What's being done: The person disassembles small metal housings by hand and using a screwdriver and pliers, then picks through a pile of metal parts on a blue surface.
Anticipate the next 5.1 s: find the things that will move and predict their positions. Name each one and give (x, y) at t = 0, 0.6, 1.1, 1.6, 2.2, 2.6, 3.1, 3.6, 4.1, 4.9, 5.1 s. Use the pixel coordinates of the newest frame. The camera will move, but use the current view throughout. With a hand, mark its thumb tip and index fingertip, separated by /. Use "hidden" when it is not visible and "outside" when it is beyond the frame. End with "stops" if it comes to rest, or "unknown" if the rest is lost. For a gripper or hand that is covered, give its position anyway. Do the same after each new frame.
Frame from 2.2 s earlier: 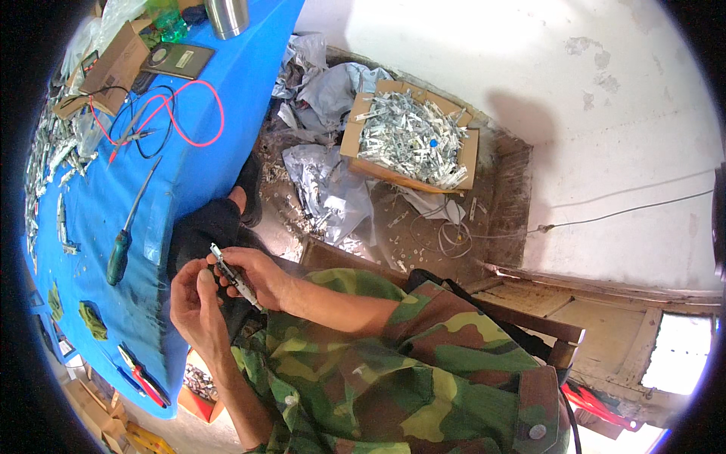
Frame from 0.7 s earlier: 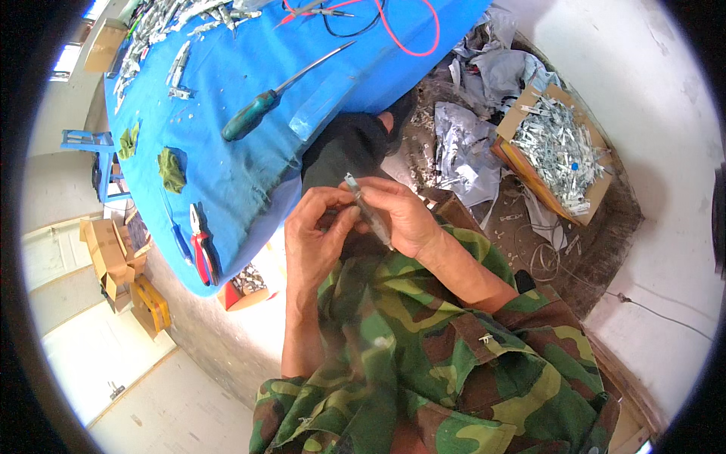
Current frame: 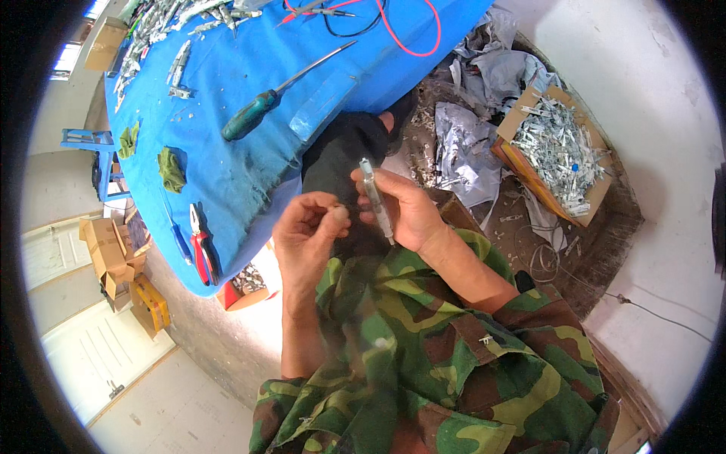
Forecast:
small silver metal housing: (377, 201) (380, 198) (397, 187) (379, 203) (329, 211) (317, 208) (299, 183) (293, 175) (289, 178) stops
large green-handled screwdriver: (284, 86) (284, 86) (284, 86) (284, 86) (284, 86) (284, 86) (284, 86) (285, 92) (216, 223) (219, 236) (219, 235)
left hand: (338, 210)/(332, 199) (340, 144)/(338, 126) (348, 190)/(349, 182) (380, 223)/(367, 198) (323, 215)/(320, 213) (251, 235)/(251, 231) (231, 199)/(223, 193) (265, 123)/(255, 105) (213, 267)/(200, 242) (216, 285)/(205, 258) (215, 283)/(204, 255)
right hand: (380, 171)/(358, 173) (389, 167)/(374, 168) (408, 164)/(393, 155) (390, 177)/(376, 179) (344, 225)/(330, 212) (326, 207)/(312, 210) (305, 180)/(298, 188) (300, 177)/(295, 195) (292, 185)/(300, 199) (288, 181)/(300, 196) (288, 181)/(301, 195)

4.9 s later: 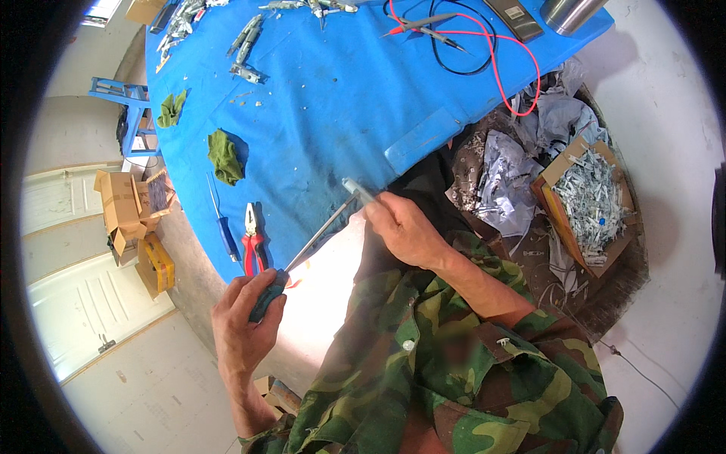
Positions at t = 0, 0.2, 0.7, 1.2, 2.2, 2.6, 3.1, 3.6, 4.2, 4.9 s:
left hand: (278, 299)/(271, 274) (277, 297)/(272, 271) (282, 288)/(274, 266) (283, 295)/(275, 271) (284, 300)/(279, 276) (286, 298)/(279, 275) (290, 297)/(289, 262) (269, 289)/(283, 262) stops

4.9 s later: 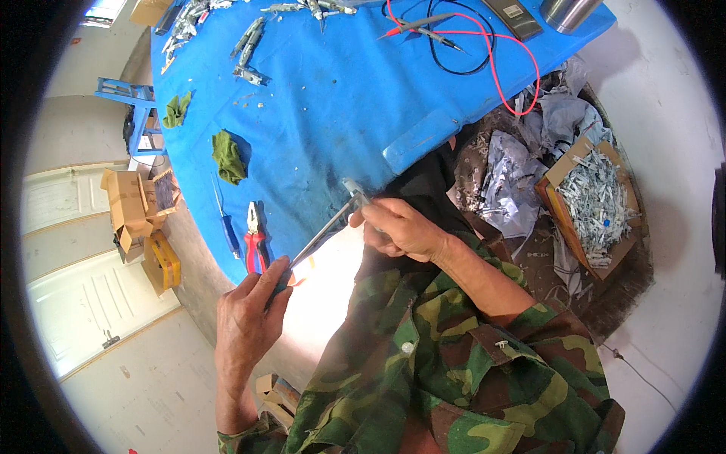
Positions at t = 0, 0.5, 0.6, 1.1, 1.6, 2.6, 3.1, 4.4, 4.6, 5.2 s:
left hand: (287, 291)/(282, 261) (266, 292)/(278, 264) (267, 292)/(278, 265) (279, 298)/(280, 268) (280, 297)/(283, 270) (285, 298)/(284, 273) (287, 300)/(287, 269) (296, 290)/(292, 274) stops
right hand: (366, 210)/(362, 229) (361, 214)/(380, 217) (362, 212)/(380, 214) (358, 211)/(373, 214) (358, 211)/(372, 215) (361, 213)/(377, 213) (366, 214)/(381, 217) stops

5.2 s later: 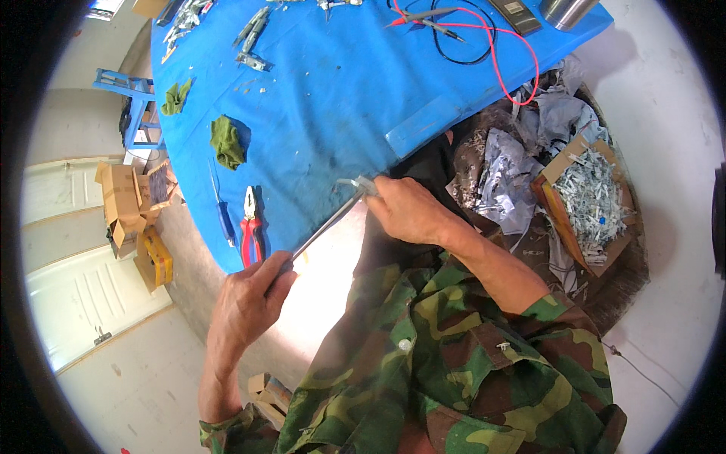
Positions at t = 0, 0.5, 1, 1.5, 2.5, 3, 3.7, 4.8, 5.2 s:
small silver metal housing: (366, 186) (367, 183) (367, 186) (369, 183) (369, 180) (371, 186) (367, 202) (404, 200) (399, 200)
large green-handled screwdriver: (302, 249) (303, 249) (305, 250) (306, 250) (310, 249) (325, 231) (331, 241) (333, 278) (337, 275)
left hand: (288, 274)/(287, 257) (292, 277)/(285, 257) (296, 277)/(289, 261) (290, 278)/(286, 260) (302, 276)/(293, 264) (313, 259)/(309, 242) (323, 258)/(327, 247) (324, 301)/(321, 288) (331, 298)/(326, 285)
right hand: (367, 201)/(384, 203) (367, 199)/(383, 199) (369, 200)/(385, 201) (369, 197)/(385, 198) (373, 196)/(387, 194) (364, 199)/(377, 202) (381, 193)/(363, 218) (414, 207)/(406, 190) (409, 209)/(407, 190)

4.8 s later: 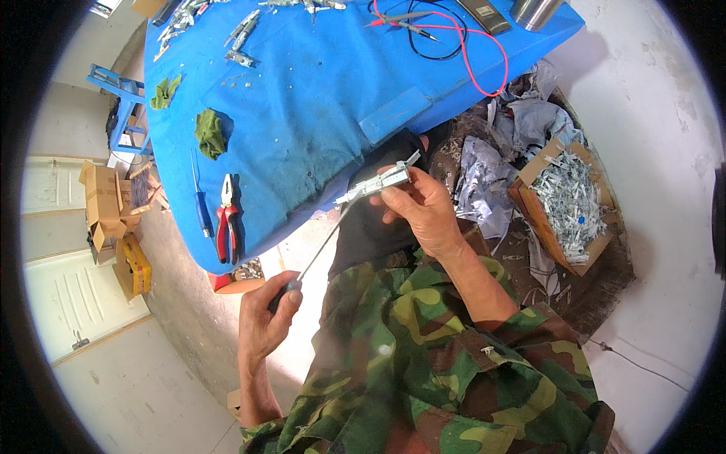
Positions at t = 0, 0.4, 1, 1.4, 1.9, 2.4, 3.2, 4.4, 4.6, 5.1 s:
small silver metal housing: (378, 184) (373, 185) (353, 179) (352, 174) (355, 183) (348, 200) (351, 207) (353, 195) stops
large green-handled screwdriver: (307, 268) (311, 265) (315, 259) (321, 258) (274, 252) (280, 263) (308, 266) (325, 278) (320, 278) (295, 267)
left hand: (298, 290)/(295, 279) (305, 288)/(300, 276) (314, 285)/(306, 269) (316, 278)/(325, 272) (274, 296)/(265, 264) (291, 302)/(277, 276) (303, 305)/(289, 279) (324, 309)/(316, 286) (315, 310)/(310, 289) (288, 306)/(277, 276)
right hand: (388, 190)/(381, 176) (383, 193)/(382, 176) (370, 183)/(364, 178) (366, 177)/(361, 175) (372, 183)/(369, 180) (365, 203)/(362, 198) (366, 212)/(364, 202) (367, 199)/(364, 191) stops

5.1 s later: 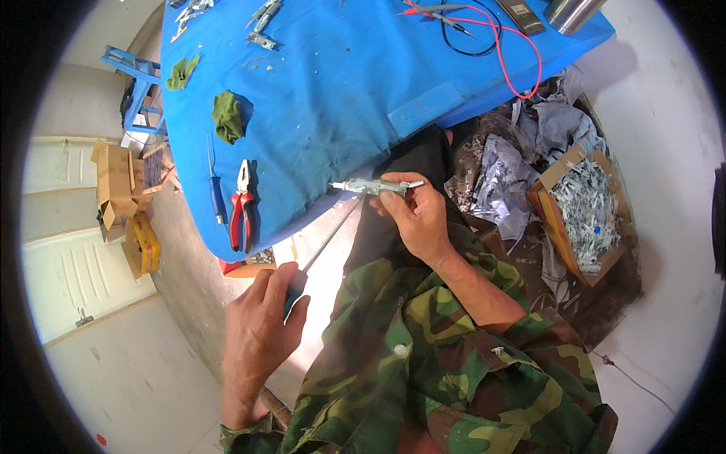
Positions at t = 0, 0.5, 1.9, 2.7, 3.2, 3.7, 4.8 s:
small silver metal housing: (373, 186) (374, 182) (378, 180) (376, 202) (376, 234) (388, 201) (384, 221)
large green-handled screwdriver: (312, 261) (304, 243) (324, 258) (288, 235) (279, 242) (308, 256) (249, 139)
left hand: (303, 300)/(293, 270) (288, 279)/(286, 248) (314, 294)/(304, 269) (262, 257)/(255, 232) (243, 252)/(247, 235) (288, 283)/(281, 261) (232, 170)/(223, 155)
right hand: (386, 194)/(385, 182) (387, 191)/(384, 179) (396, 176)/(395, 175) (381, 210)/(388, 199) (385, 239)/(383, 223) (401, 199)/(400, 193) (398, 203)/(390, 196)

